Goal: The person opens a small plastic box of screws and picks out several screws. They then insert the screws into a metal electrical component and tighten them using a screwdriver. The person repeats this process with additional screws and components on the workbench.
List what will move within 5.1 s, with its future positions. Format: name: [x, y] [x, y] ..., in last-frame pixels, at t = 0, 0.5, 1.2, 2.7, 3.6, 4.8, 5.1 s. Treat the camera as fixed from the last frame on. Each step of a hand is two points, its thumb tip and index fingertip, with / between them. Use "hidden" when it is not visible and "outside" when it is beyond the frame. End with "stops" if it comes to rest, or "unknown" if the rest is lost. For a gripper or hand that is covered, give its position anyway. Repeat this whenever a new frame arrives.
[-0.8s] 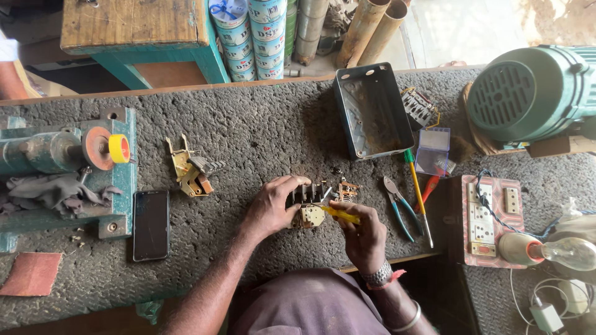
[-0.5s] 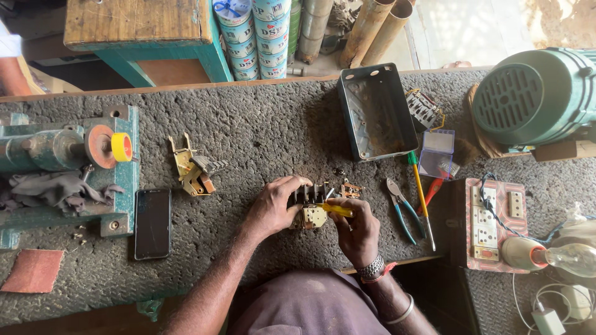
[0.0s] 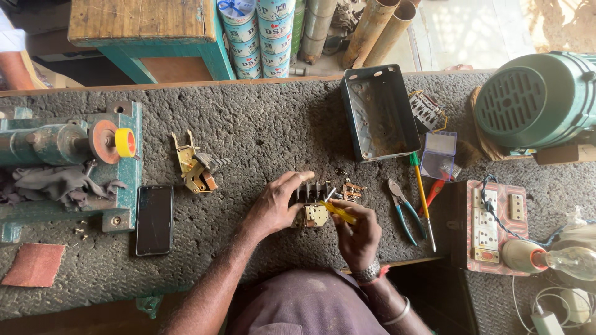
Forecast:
small yellow screwdriver: [340, 213] [364, 173] [370, 191] stops
grey electrical contactor block: [312, 203] [302, 197] [302, 197] [283, 213] stops
left hand: [304, 205]/[309, 175] [327, 218]/[314, 194] [336, 186]/[338, 193] [288, 222]/[292, 216] [292, 224]/[292, 214] [294, 219]/[300, 215] [295, 218]/[300, 215]
right hand: [339, 214]/[347, 208] [364, 180]/[370, 166] [328, 198]/[320, 175] [339, 219]/[332, 208] [349, 214]/[344, 206] [305, 216]/[301, 211] [304, 216]/[298, 209]

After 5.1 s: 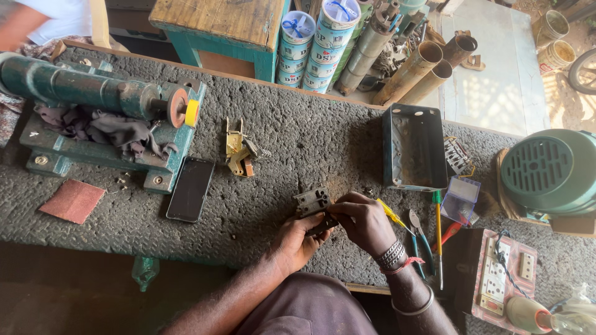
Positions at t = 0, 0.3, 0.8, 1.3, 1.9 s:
small yellow screwdriver: [391, 214] [389, 210] [385, 204] [366, 198] [350, 201]
right hand: [333, 213]/[329, 205] [355, 204]/[353, 195] [386, 205]/[387, 198] [359, 199]/[375, 179] [343, 204]/[353, 187]

